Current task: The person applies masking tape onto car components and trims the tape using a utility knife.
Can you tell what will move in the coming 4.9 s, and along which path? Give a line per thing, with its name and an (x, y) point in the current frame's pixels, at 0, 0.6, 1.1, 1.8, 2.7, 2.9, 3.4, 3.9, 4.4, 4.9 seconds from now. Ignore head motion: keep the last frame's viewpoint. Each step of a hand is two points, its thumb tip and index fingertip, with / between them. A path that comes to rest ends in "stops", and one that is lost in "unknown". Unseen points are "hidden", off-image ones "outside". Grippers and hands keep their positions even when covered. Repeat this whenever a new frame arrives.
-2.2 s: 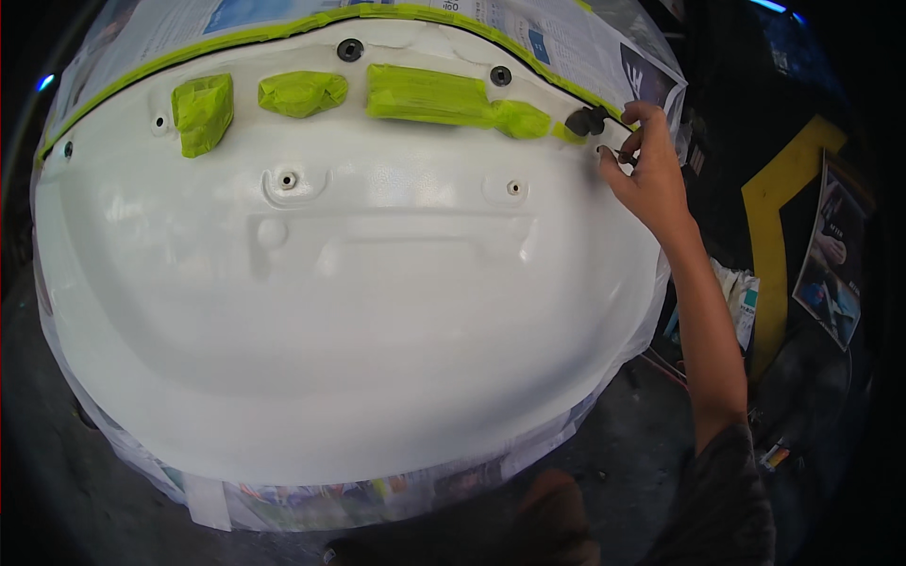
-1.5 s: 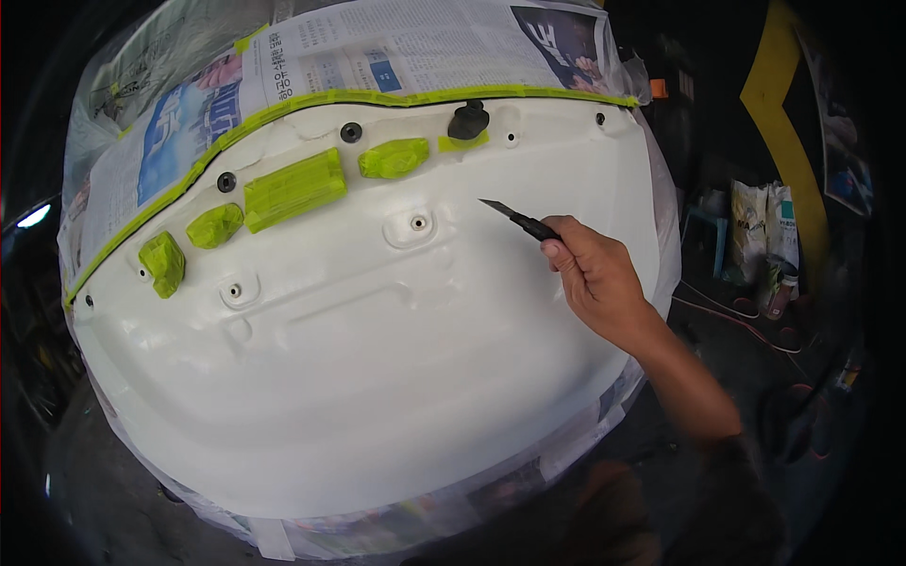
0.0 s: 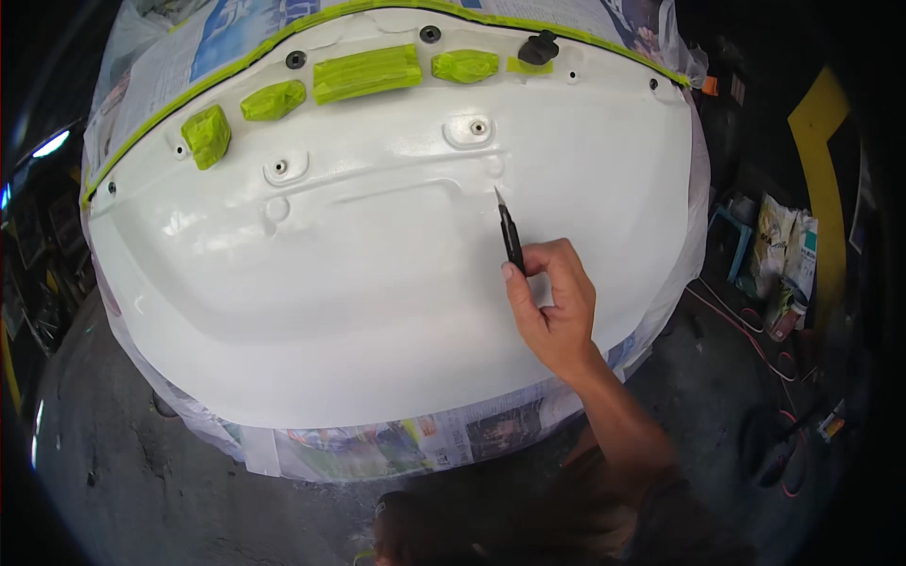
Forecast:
black utility knife: (511, 241) (530, 115) (527, 114) (533, 118) (540, 99) (544, 96) (551, 89) (552, 82) (561, 74) (556, 65)
roll of green masking tape: hidden hidden hidden hidden hidden hidden (271, 457) (307, 244) stops
left hand: (395, 541)/(391, 536) (386, 513)/(379, 508) (379, 509)/(370, 503) (372, 508)/(360, 502) (358, 495)/(341, 488) (355, 490)/(336, 482) (321, 430)/(316, 421) (390, 206)/(384, 180) (393, 208)/(387, 185) (391, 211)/(386, 187)
right hand: (503, 270)/(514, 266) (527, 130)/(542, 132) (524, 130)/(541, 133) (533, 133)/(548, 134) (560, 131)/(566, 120) (568, 127)/(570, 116) (585, 112)/(583, 106) (588, 99)/(582, 95) (593, 85)/(586, 79) (589, 67)/(579, 60)

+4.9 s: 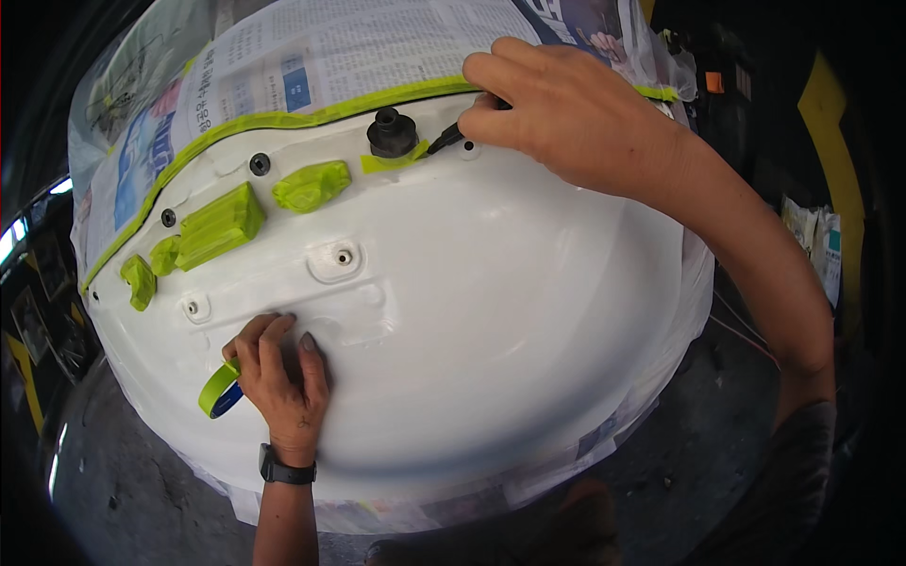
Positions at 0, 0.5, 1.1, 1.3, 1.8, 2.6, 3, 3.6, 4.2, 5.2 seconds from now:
black utility knife: (450, 136) (450, 120) (437, 107) (436, 105) (529, 111) (446, 218) (449, 201) (415, 226) (599, 513) (492, 517)
roll of green masking tape: (221, 391) (222, 391) (223, 388) (224, 388) (225, 388) (234, 382) (234, 383) (240, 377) (210, 396) (444, 517)
thin green tape scrap: (395, 164) (395, 164) (395, 164) (395, 164) (395, 164) (398, 163) (398, 161) (343, 176) (566, 536) hidden
left hand: (298, 341)/(287, 320) (300, 342)/(289, 320) (302, 342)/(290, 319) (302, 341)/(291, 318) (308, 345)/(295, 319) (320, 350)/(307, 325) (320, 348)/(308, 325) (325, 346)/(314, 326) (294, 350)/(282, 339) (436, 535)/(435, 514)
right hand: (501, 125)/(483, 119) (496, 91)/(482, 90) (465, 78)/(462, 75) (466, 76)/(460, 75) (527, 97)/(506, 79) (449, 167)/(443, 162) (456, 157)/(452, 147) (401, 172)/(401, 168) (579, 529)/(589, 527) (459, 516)/(468, 513)

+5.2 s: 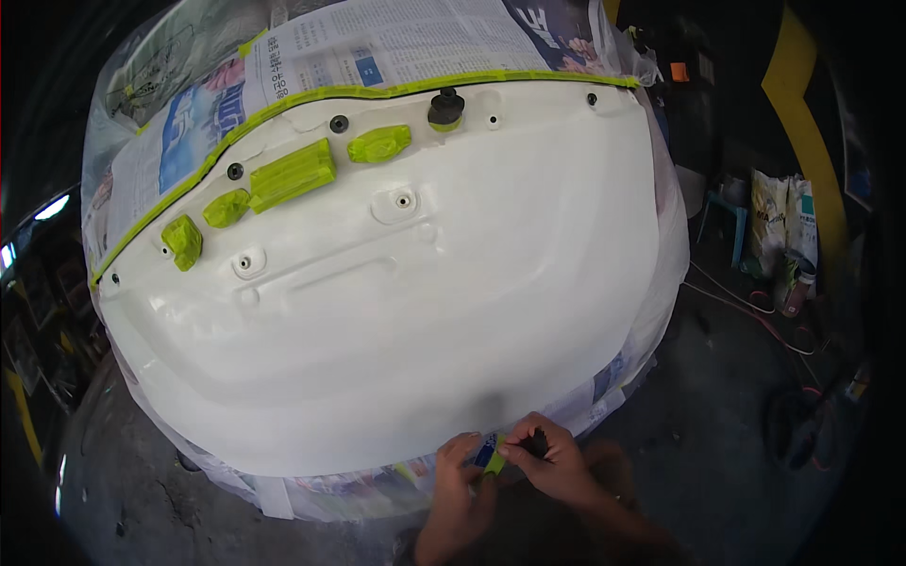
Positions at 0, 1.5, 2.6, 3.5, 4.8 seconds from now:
black utility knife: (534, 444) (494, 414) (553, 184) (502, 114) (490, 93)
roll of green masking tape: (488, 453) (451, 470) (334, 303) (314, 148) (300, 148)
short strip of green masking tape: hidden (438, 397) (501, 190) (462, 128) (436, 121)
left hand: (482, 476)/(482, 447) (448, 438)/(438, 372) (363, 322)/(367, 246) (453, 156)/(424, 140) (416, 125)/(395, 127)
right hand: (503, 450)/(510, 444) (511, 417)/(515, 405) (501, 191)/(521, 195) (457, 128)/(480, 126) (452, 107)/(465, 110)

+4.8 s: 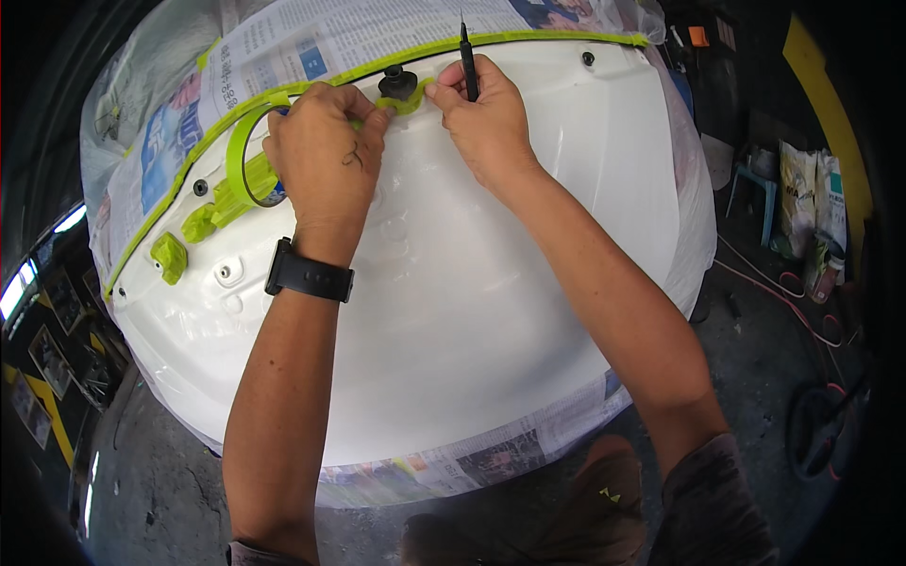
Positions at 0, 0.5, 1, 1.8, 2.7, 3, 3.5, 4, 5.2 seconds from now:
black utility knife: (469, 65) (502, 125) (450, 120) (427, 50) (393, 52) (402, 55) (502, 47) (500, 51) (433, 104)
roll of green masking tape: (260, 156) (290, 228) (335, 205) (223, 133) (218, 111) (218, 109) (217, 111) (218, 121) (218, 111)
left hand: (384, 112)/(360, 117) (406, 176)/(398, 137) (424, 183)/(381, 100) (354, 111)/(320, 77) (338, 115)/(303, 74) (341, 115)/(305, 72) (359, 120)/(314, 70) (354, 115)/(315, 69) (339, 112)/(308, 69)
right hand: (427, 86)/(443, 87) (439, 139)/(436, 132) (430, 150)/(422, 92) (422, 81)/(457, 41) (414, 81)/(437, 27) (422, 86)/(444, 34) (503, 98)/(511, 90) (506, 81)/(510, 99) (481, 140)/(482, 137)

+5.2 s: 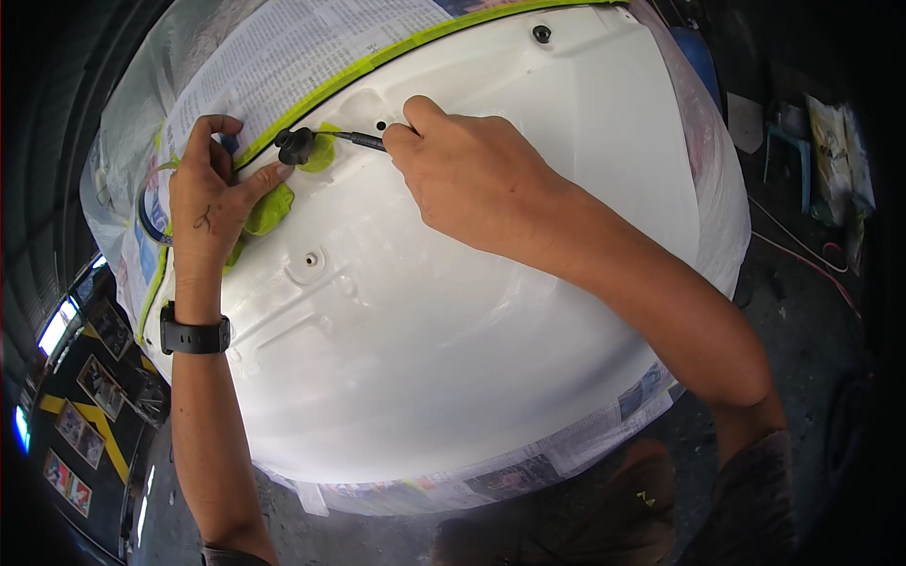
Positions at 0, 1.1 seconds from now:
black utility knife: (362, 140) (373, 169)
right hand: (428, 167)/(428, 163) (405, 214)/(424, 208)

